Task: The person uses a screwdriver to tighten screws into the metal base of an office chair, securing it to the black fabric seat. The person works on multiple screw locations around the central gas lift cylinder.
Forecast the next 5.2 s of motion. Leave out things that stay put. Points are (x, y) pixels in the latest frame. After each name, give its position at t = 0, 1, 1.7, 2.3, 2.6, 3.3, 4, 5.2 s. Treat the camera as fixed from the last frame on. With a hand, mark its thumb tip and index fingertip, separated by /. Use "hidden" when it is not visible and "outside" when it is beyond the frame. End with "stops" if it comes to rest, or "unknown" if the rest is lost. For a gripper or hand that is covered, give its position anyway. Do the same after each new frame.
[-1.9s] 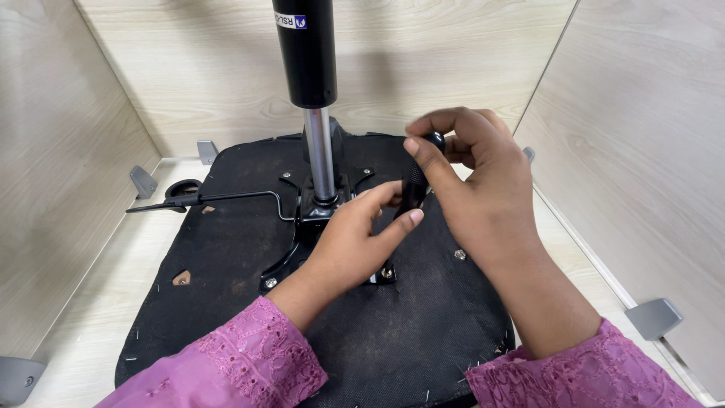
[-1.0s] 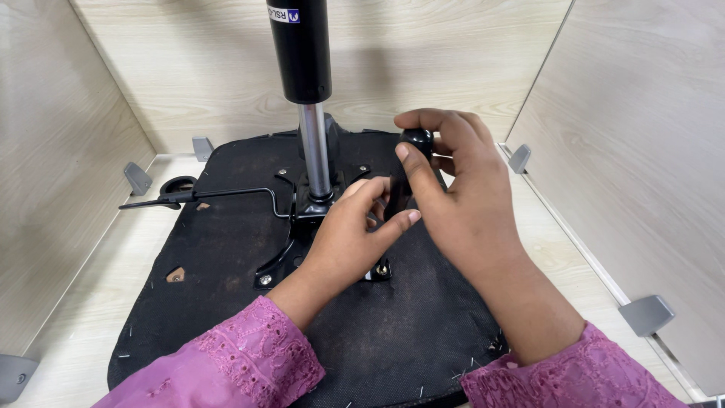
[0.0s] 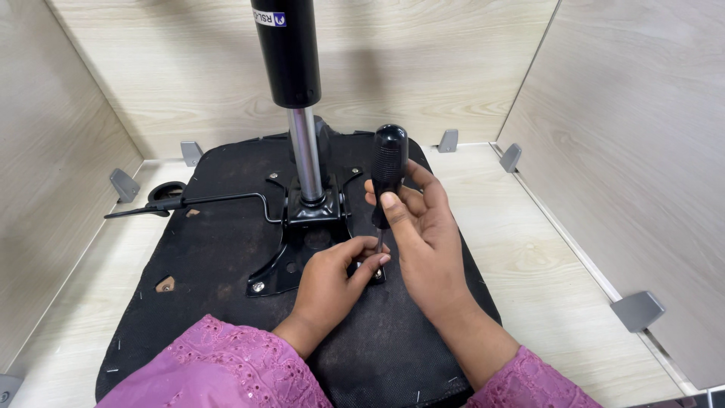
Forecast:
black-handled screwdriver: (385, 193) (403, 192) (396, 186) (404, 189) (400, 194) (396, 194) (405, 193) (389, 195)
left hand: (385, 260)/(380, 249) (388, 268)/(378, 251) (390, 276)/(380, 260) (390, 277)/(378, 266) (386, 275)/(378, 264) (381, 259)/(377, 251) (387, 257)/(380, 249) (408, 208)/(404, 205)
right hand: (390, 197)/(397, 165) (384, 197)/(400, 173) (391, 188)/(421, 141) (407, 173)/(425, 120) (404, 148)/(420, 122) (416, 145)/(407, 126) (397, 142)/(411, 130) (352, 177)/(372, 155)

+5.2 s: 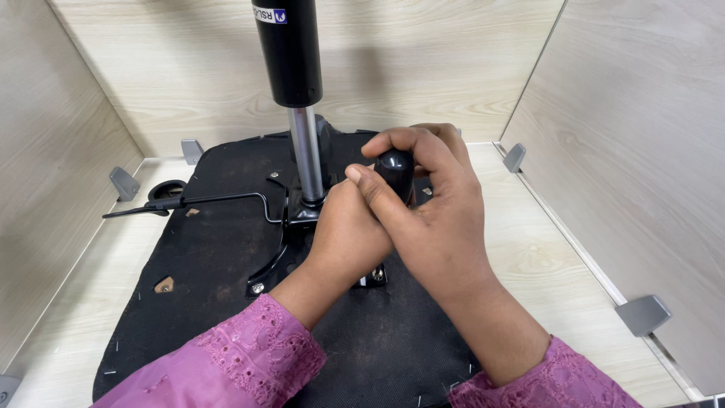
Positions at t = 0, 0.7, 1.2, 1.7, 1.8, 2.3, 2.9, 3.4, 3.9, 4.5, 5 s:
black-handled screwdriver: (391, 193) (397, 188) (383, 191) (398, 190) (399, 191) (407, 185) (398, 191) (401, 187) (404, 189) (403, 188) (384, 194)
left hand: (410, 205)/(406, 202) (406, 206)/(403, 178) (404, 202)/(389, 192) (407, 202)/(415, 181) (392, 188)/(413, 185) (410, 202)/(405, 186) (422, 223)/(383, 201) (414, 203)/(421, 178) (418, 214)/(406, 187) (407, 210)/(399, 177) (396, 279)/(393, 251)
right hand: (353, 174)/(373, 152) (378, 157)/(393, 117) (369, 156)/(374, 117) (383, 146)/(393, 131) (383, 144)/(394, 126) (418, 126)/(413, 111) (401, 139)/(403, 114) (425, 138)/(403, 124) (406, 142)/(403, 111) (399, 141)/(402, 127) (381, 149)/(380, 113)

